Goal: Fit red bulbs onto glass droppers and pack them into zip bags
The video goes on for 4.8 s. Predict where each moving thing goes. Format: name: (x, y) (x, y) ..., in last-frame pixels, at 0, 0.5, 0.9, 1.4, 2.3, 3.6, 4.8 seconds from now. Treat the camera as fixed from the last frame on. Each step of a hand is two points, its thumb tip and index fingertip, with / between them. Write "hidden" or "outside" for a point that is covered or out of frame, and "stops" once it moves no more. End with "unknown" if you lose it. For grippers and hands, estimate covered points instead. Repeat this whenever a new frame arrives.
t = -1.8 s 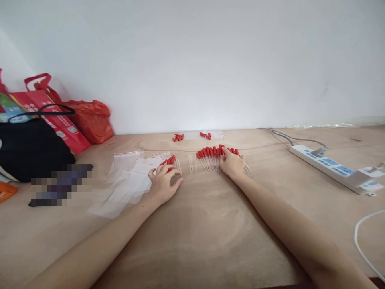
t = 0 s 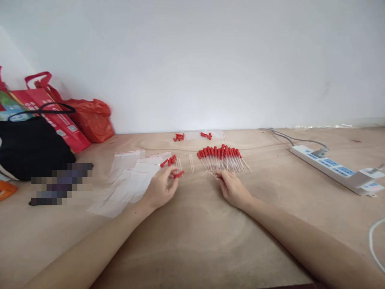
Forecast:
red rubber bulb: (179, 174) (193, 187) (194, 185) (196, 191) (194, 193) (195, 153) (192, 154)
clear glass dropper tube: (215, 176) (210, 183) (206, 185) (204, 191) (202, 193) hidden (196, 164)
red rubber bulb: hidden (170, 169) (170, 169) (170, 169) (170, 169) (170, 169) (192, 184)
clear glass dropper tube: (192, 163) (192, 163) (192, 163) (192, 163) (192, 163) hidden (207, 182)
left hand: (175, 180)/(180, 173) (193, 187)/(195, 188) (194, 186)/(198, 184) (198, 190)/(198, 193) (198, 193)/(197, 197) (171, 170)/(172, 168) (192, 187)/(186, 188)
right hand: (219, 179)/(212, 177) (215, 184)/(210, 184) (211, 187)/(205, 186) (210, 190)/(205, 191) (204, 195)/(203, 198) (193, 160)/(196, 162) (214, 185)/(211, 185)

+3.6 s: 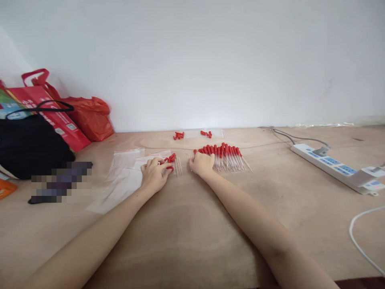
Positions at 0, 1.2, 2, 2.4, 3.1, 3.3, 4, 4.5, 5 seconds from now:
red rubber bulb: (170, 168) (192, 183) (195, 187) (195, 189) (194, 193) (194, 188) (196, 152) (195, 152) (193, 153)
clear glass dropper tube: hidden (206, 181) (204, 187) (204, 188) (203, 193) (202, 189) (199, 161) hidden hidden
red rubber bulb: (162, 162) (162, 162) (162, 162) (162, 162) (162, 162) (162, 162) (161, 162) (160, 163) (182, 172)
left hand: (170, 169)/(172, 167) (192, 185)/(186, 186) (194, 186)/(198, 190) (196, 189)/(198, 192) (198, 193)/(198, 197) (196, 188)/(196, 192) (176, 170)/(169, 162) (162, 165)/(163, 159) (177, 176)/(184, 171)
right hand: (192, 159)/(195, 161) (214, 183)/(211, 183) (211, 186)/(207, 186) (212, 187)/(207, 188) (206, 190)/(208, 196) (203, 189)/(206, 194) (198, 159)/(199, 159) (190, 159)/(192, 159) (198, 164)/(200, 164)

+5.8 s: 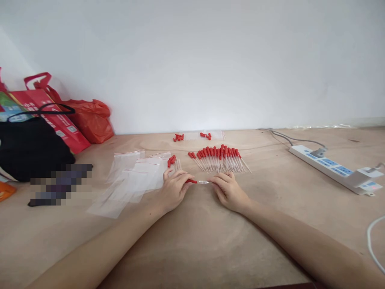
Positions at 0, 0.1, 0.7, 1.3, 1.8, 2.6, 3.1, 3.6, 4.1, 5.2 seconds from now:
red rubber bulb: (192, 181) (193, 182) (195, 189) (193, 195) (193, 188) (196, 153) hidden hidden hidden hidden
clear glass dropper tube: (205, 182) (205, 183) (203, 189) (203, 194) (202, 189) hidden hidden hidden hidden hidden
red rubber bulb: (169, 163) (169, 163) (169, 163) (169, 163) (169, 163) (169, 163) (169, 163) (168, 164) (165, 165) (196, 189)
clear glass dropper tube: (180, 164) (180, 164) (180, 164) (180, 164) (180, 164) (180, 164) (180, 164) (182, 162) (185, 161) (204, 189)
left hand: (189, 182)/(194, 181) (191, 182)/(196, 182) (196, 189)/(198, 192) (199, 195)/(198, 199) (195, 188)/(195, 183) (175, 172)/(168, 164) (169, 169)/(169, 161) (171, 167)/(170, 163) (169, 168)/(169, 161) (197, 188)/(199, 191)
right hand: (215, 185)/(205, 181) (214, 185)/(205, 182) (214, 187)/(203, 186) (207, 193)/(207, 198) (206, 191)/(205, 193) (197, 160)/(201, 160) (181, 163)/(186, 165) (177, 165)/(182, 166) (189, 166)/(190, 167) (212, 190)/(207, 190)

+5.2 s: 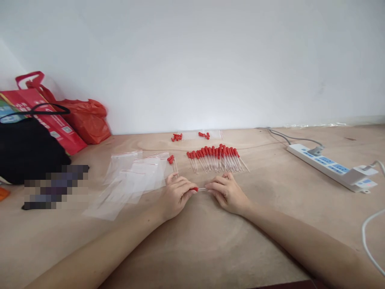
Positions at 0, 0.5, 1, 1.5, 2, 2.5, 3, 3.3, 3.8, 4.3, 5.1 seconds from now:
red rubber bulb: (194, 189) (194, 194) (193, 196) (201, 160) (198, 153) hidden hidden hidden hidden hidden hidden
clear glass dropper tube: (203, 189) (203, 192) (201, 194) (206, 169) hidden hidden hidden hidden hidden hidden hidden
red rubber bulb: (170, 160) (170, 160) (170, 160) (170, 160) (170, 160) (169, 156) (175, 154) (184, 176) (191, 183) (192, 186) (194, 191)
clear glass dropper tube: (176, 166) (176, 166) (176, 166) (176, 166) (176, 166) (184, 162) (191, 158) (209, 171) (202, 183) (202, 186) (202, 191)
left hand: (196, 189)/(198, 191) (198, 193)/(197, 196) (198, 194)/(197, 198) (179, 174)/(173, 163) (174, 171)/(169, 164) (172, 158)/(171, 155) (179, 157)/(178, 154) (183, 176)/(187, 171) (191, 184)/(193, 184) (193, 186)/(193, 189) (195, 189)/(195, 192)
right hand: (211, 190)/(206, 190) (210, 191)/(207, 194) (204, 192)/(206, 199) (209, 171)/(206, 172) (196, 158)/(199, 157) (179, 166)/(182, 164) (194, 162)/(193, 158) (218, 175)/(213, 175) (212, 185)/(209, 186) (210, 187)/(208, 189) (208, 188)/(210, 199)

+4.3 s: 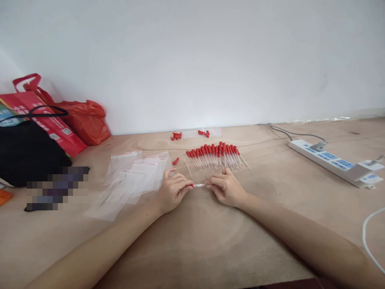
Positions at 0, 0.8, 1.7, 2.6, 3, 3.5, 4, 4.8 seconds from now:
right hand: (209, 185)/(207, 188) (207, 187)/(210, 198) (206, 187)/(205, 187) (204, 183)/(205, 188) (203, 186)/(207, 190) (202, 185)/(204, 190) (206, 186)/(204, 189) (204, 189)/(202, 188)

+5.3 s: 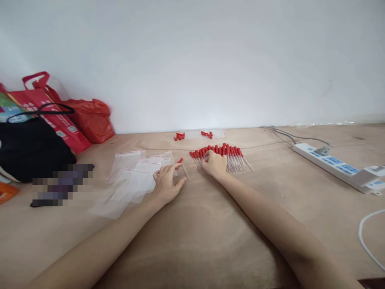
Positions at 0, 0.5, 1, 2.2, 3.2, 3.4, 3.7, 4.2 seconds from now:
red rubber bulb: (180, 161) (180, 161) (180, 159) (196, 182) (196, 193) (197, 192) (193, 184) (201, 154)
clear glass dropper tube: (186, 173) (186, 173) hidden (204, 183) (205, 192) (204, 191) (201, 186) (203, 162)
left hand: (183, 178)/(182, 166) (178, 172)/(176, 165) (182, 161)/(180, 160) (196, 182)/(198, 184) (201, 192)/(199, 196) (201, 192)/(199, 195) (195, 184)/(195, 185) (188, 180)/(189, 180)
right hand: (205, 159)/(205, 157) (195, 161)/(199, 161) (192, 169)/(191, 165) (211, 185)/(205, 183) (208, 191)/(209, 198) (206, 190)/(206, 199) (208, 188)/(206, 192) (201, 160)/(200, 156)

